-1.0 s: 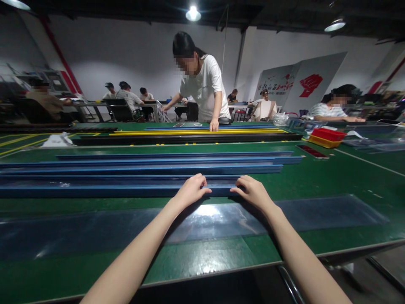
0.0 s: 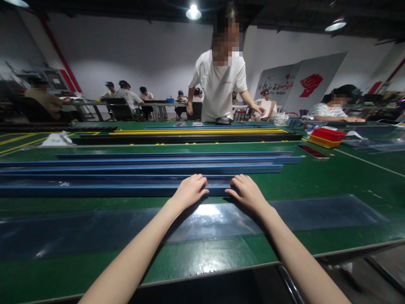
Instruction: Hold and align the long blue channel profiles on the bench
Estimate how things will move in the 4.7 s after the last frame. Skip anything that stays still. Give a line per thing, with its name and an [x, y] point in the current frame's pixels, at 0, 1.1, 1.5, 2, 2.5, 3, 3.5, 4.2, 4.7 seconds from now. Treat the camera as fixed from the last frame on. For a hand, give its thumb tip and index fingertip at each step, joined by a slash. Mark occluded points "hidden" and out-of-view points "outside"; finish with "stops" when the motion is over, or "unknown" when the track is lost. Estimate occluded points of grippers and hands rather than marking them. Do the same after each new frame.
left hand: [208, 191]/[205, 189] [199, 194]/[194, 190] [199, 194]/[192, 190] [200, 194]/[196, 189] [201, 193]/[199, 188] [201, 193]/[198, 187] [201, 192]/[194, 188] [203, 192]/[198, 188] [203, 192]/[198, 188]
right hand: [226, 190]/[232, 189] [213, 180]/[219, 186] [216, 177]/[219, 185] [229, 174]/[231, 183] [232, 174]/[235, 183] [232, 174]/[235, 183] [232, 174]/[235, 183] [221, 178]/[225, 184] [219, 178]/[222, 185]

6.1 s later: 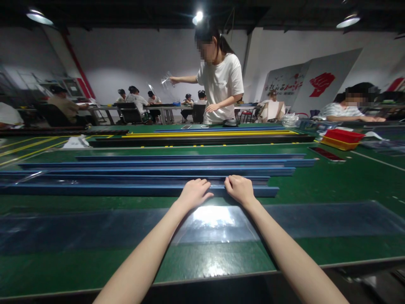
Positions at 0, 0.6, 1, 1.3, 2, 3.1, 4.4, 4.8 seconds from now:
long blue channel profile: [109, 185] [111, 186] [119, 185] [121, 185] [124, 185] [126, 185] [137, 185] [139, 185]
right hand: [227, 178]/[229, 186] [230, 178]/[233, 185] [240, 177]/[242, 184] [242, 178]/[244, 184] [235, 179]/[238, 186] [228, 180]/[232, 186] [232, 178]/[234, 185] [232, 179]/[235, 185]

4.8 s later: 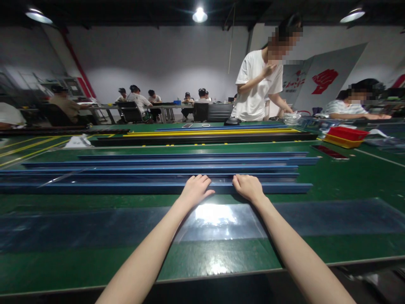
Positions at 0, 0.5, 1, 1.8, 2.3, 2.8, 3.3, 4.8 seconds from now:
long blue channel profile: [140, 184] [146, 185] [147, 184] [147, 184] [147, 184] [148, 184] [148, 184] [160, 183]
right hand: [234, 177]/[237, 184] [241, 177]/[243, 184] [241, 177]/[242, 184] [241, 177]/[242, 184] [237, 177]/[240, 184] [224, 186]/[231, 187] [224, 187]/[232, 188] [237, 183]/[242, 187]

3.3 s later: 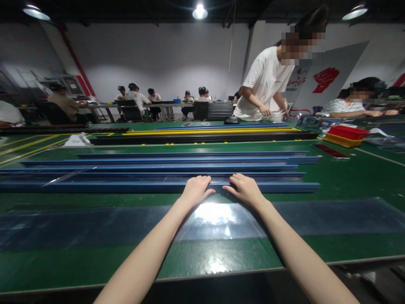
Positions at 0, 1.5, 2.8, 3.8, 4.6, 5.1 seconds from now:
long blue channel profile: [147, 183] [159, 182] [177, 183] stops
right hand: [224, 186]/[232, 187] [237, 182]/[242, 187] [237, 184]/[244, 187] [231, 185]/[238, 186] [228, 186]/[228, 183] [227, 187]/[226, 182]

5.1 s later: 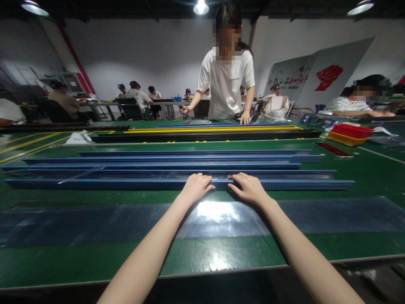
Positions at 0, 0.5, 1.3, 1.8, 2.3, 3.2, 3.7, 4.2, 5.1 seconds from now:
long blue channel profile: [180, 181] [181, 180] [181, 180] [182, 180] [183, 181] [199, 180] [199, 179] [200, 179] [211, 179]
right hand: [230, 185]/[228, 180] [230, 185]/[228, 179] [230, 185]/[235, 183] [228, 185]/[235, 184] [225, 182]/[231, 183] [242, 181]/[247, 182] [225, 185]/[230, 182] [227, 182]/[232, 182] [233, 184]/[237, 182]

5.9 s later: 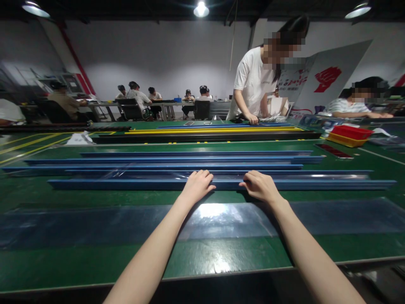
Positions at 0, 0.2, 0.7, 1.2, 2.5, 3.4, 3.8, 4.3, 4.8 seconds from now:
right hand: [240, 182]/[245, 183] [241, 183]/[245, 182] [230, 186]/[232, 183] [231, 185]/[232, 182] [231, 184]/[231, 182] [231, 182]/[235, 185] [232, 182]/[236, 185] [232, 182]/[236, 185] [232, 182]/[241, 184]

